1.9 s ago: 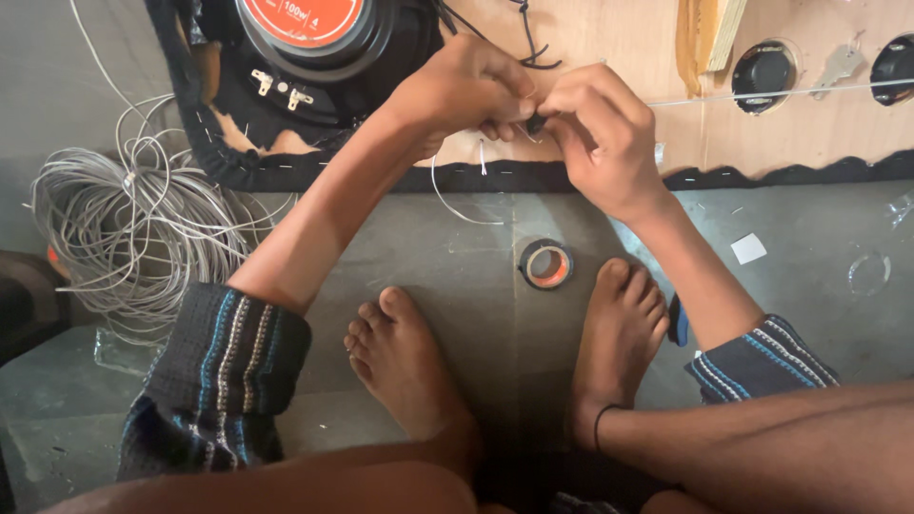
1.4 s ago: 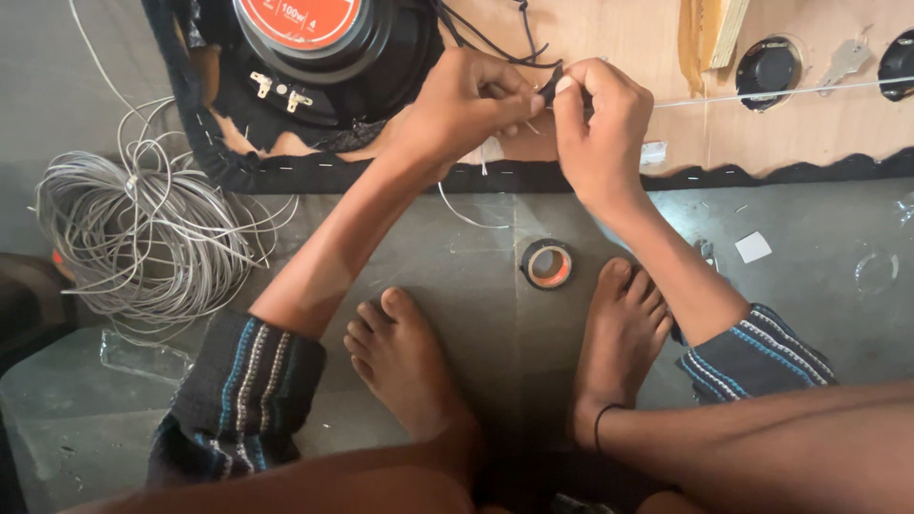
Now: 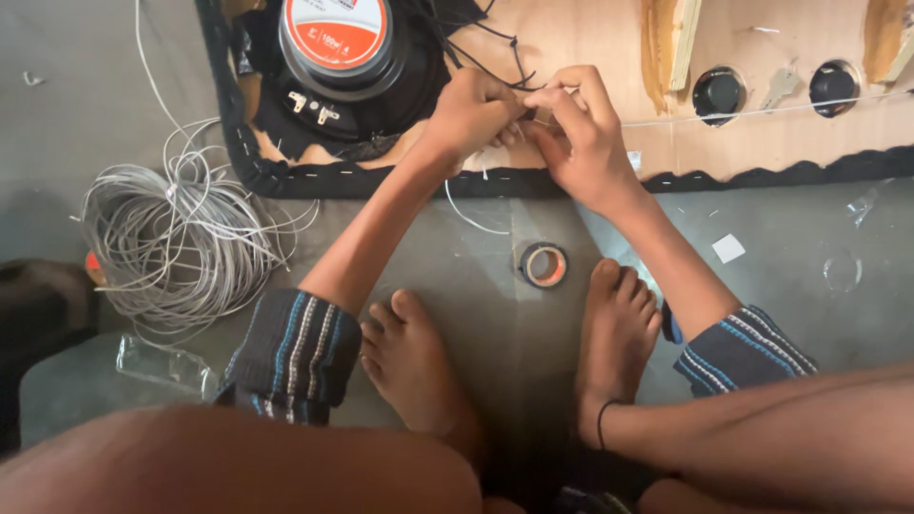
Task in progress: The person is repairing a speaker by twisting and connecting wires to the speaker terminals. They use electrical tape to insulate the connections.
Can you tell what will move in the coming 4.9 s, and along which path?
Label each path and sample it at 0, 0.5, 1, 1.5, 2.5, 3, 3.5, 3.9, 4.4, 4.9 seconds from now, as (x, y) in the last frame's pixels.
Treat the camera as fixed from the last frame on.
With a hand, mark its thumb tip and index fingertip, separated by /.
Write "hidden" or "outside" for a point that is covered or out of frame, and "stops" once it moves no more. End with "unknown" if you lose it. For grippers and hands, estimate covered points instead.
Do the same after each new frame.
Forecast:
thin grey spliced speaker wire: (526, 123) (510, 94) (511, 84) (520, 85) (490, 81) (512, 83) (512, 82) (526, 72) (536, 68) (530, 81)
small piece of black electrical tape: (528, 113) (529, 112) (530, 112) (532, 111) (531, 110) (544, 100) (543, 92) (546, 85) stops
left hand: (515, 107)/(518, 121) (526, 103)/(517, 100) (528, 111)/(522, 108) (525, 100)/(530, 118) (536, 95)/(525, 115) (533, 99)/(538, 96) (534, 100)/(529, 93) (543, 92)/(526, 89) (540, 88)/(523, 80) (534, 82)/(530, 82)
right hand: (532, 129)/(531, 105) (539, 117)/(538, 107) (543, 114)/(538, 102) (534, 127)/(546, 90) (550, 122)/(549, 101) (555, 96)/(559, 99) (549, 105)/(552, 97) (553, 96)/(561, 93) (557, 91)/(565, 94) (561, 81)/(554, 73)

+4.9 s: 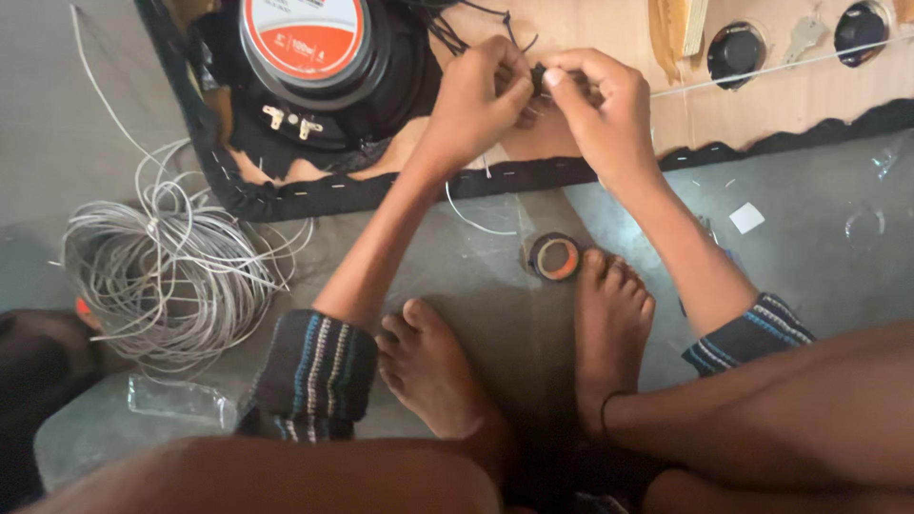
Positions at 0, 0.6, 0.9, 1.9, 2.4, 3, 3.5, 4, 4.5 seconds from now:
thin grey spliced speaker wire: (537, 103) (532, 102) (541, 98) (576, 149) (831, 413) (831, 413) (831, 413) (831, 413) (557, 56)
small piece of black electrical tape: (538, 79) (539, 82) (540, 87) (546, 104) (558, 123) (583, 162) (583, 162) (583, 162) (524, 95)
left hand: (528, 78)/(523, 78) (528, 85)/(517, 54) (539, 103)/(537, 64) (531, 103)/(528, 98) (501, 123)/(512, 103) outside outside/(712, 438) (514, 133)/(505, 103) (519, 122)/(502, 86)
right hand: (558, 76)/(549, 68) (552, 58)/(556, 43) (552, 65)/(555, 44) (699, 235)/(716, 213) (719, 322)/(729, 302) (710, 288)/(714, 269) (701, 280)/(702, 261) (683, 233)/(680, 207) (544, 120)/(541, 98)

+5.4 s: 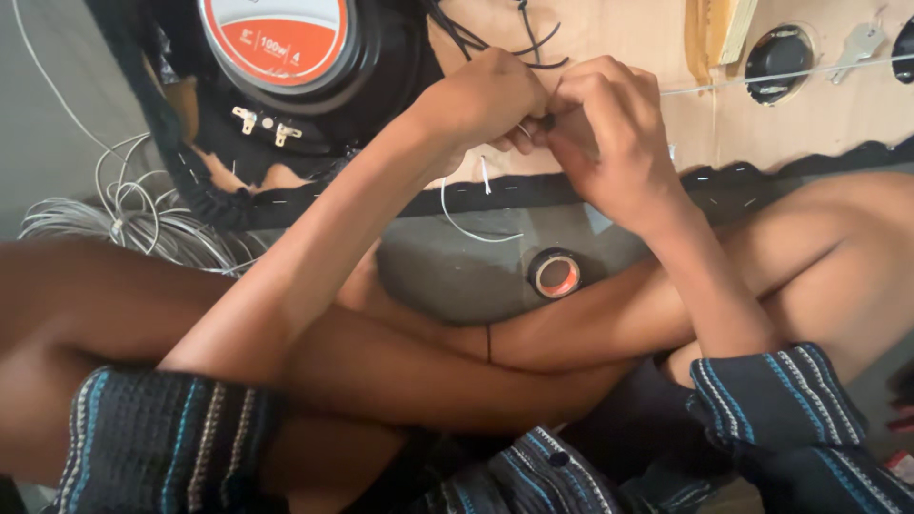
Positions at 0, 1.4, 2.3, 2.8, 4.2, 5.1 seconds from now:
thin grey spliced speaker wire: (531, 130) (543, 111) (513, 123) (535, 122) (548, 127) (549, 135)
small piece of black electrical tape: (546, 123) (557, 99) (535, 94) hidden hidden hidden
left hand: (539, 103)/(542, 129) (544, 91)/(540, 97) (526, 85)/(530, 96) (530, 101)/(526, 90) (552, 114)/(548, 117) (541, 108)/(535, 121)
right hand: (556, 135)/(562, 103) (574, 94)/(580, 102) (559, 111)/(555, 108) (557, 113)/(560, 103) (563, 98)/(560, 82) (574, 111)/(572, 116)

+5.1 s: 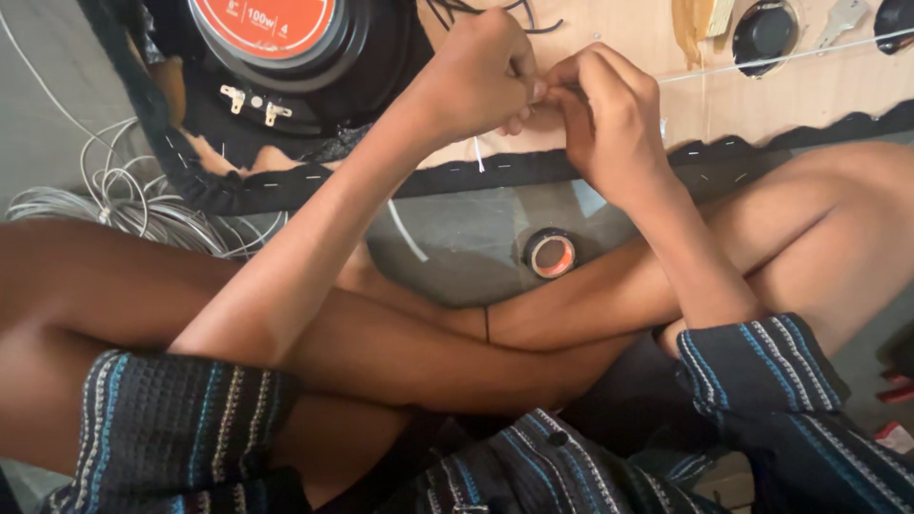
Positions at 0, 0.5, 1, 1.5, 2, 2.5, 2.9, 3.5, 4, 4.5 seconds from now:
thin grey spliced speaker wire: (540, 100) (541, 108) (526, 100) (544, 100) (537, 95) (529, 103) (518, 94) (515, 105) stops
left hand: (530, 87)/(525, 101) (534, 87)/(536, 105) (532, 81)/(535, 102) (537, 94)/(536, 96) (533, 80)/(536, 96) (518, 92)/(516, 62) (499, 60)/(503, 61) (507, 81)/(509, 80) (505, 83)/(507, 83) (507, 104)/(509, 85)
right hand: (564, 89)/(561, 93) (565, 95)/(556, 74) (565, 98)/(567, 84) (563, 75)/(558, 76) (566, 84)/(562, 76) (551, 94)/(554, 93) (566, 91)/(563, 87) (549, 99)/(556, 92) (530, 101)/(536, 92) (531, 100)/(534, 95)

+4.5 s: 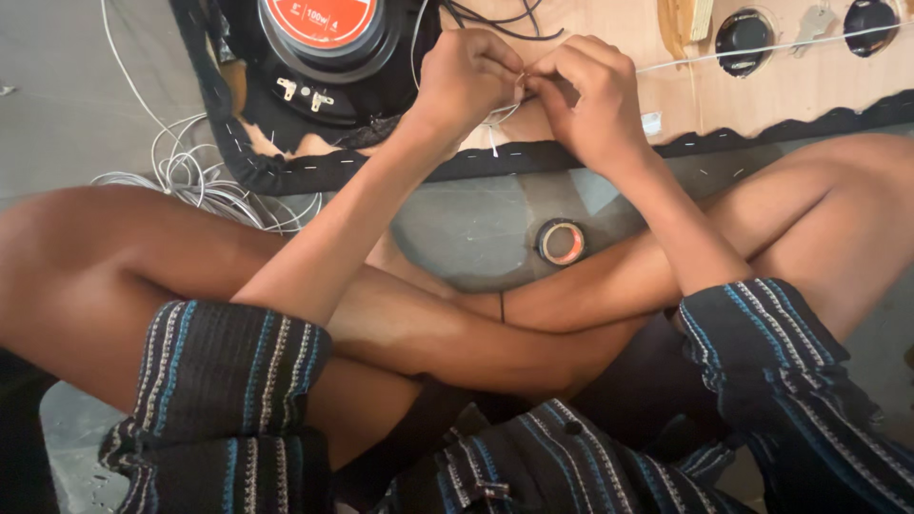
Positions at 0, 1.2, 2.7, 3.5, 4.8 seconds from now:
left hand: (513, 89)/(515, 72) (523, 84)/(511, 54) (515, 83)/(514, 91) (512, 69)/(512, 70) (526, 91)/(520, 84)
right hand: (535, 81)/(537, 74) (543, 69)/(538, 56) (534, 82)/(539, 80) (534, 76)/(536, 57) (545, 79)/(571, 29)

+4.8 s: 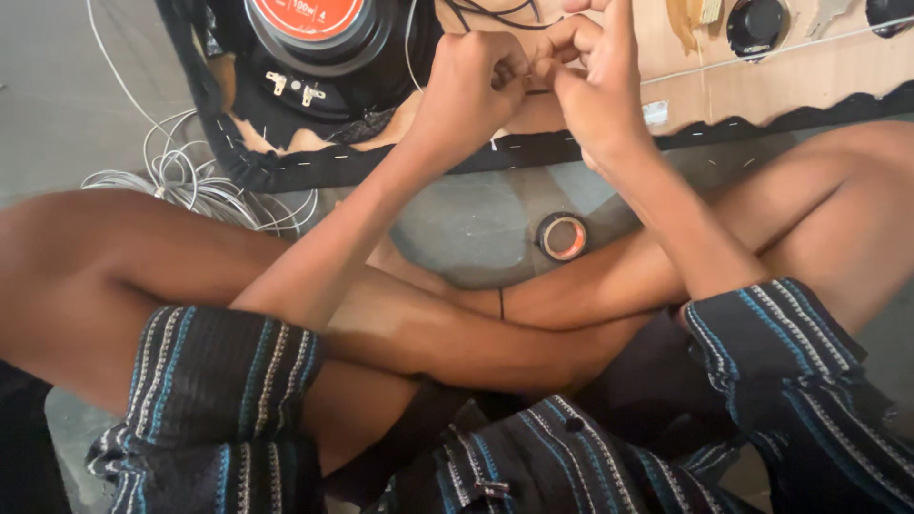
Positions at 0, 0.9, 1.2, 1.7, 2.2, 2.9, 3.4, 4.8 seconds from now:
left hand: (521, 80)/(515, 73) (506, 76)/(513, 75) (509, 64)/(507, 66) (510, 71)/(511, 66) (507, 68)/(505, 67) (509, 74)/(510, 71) (495, 69)/(514, 62) (524, 70)/(510, 75)
right hand: (541, 68)/(567, 15) (542, 74)/(550, 68) (552, 81)/(542, 69) (533, 69)/(535, 49) (543, 55)/(555, 22) (542, 63)/(542, 23) (531, 84)/(522, 71) (539, 67)/(555, 38)

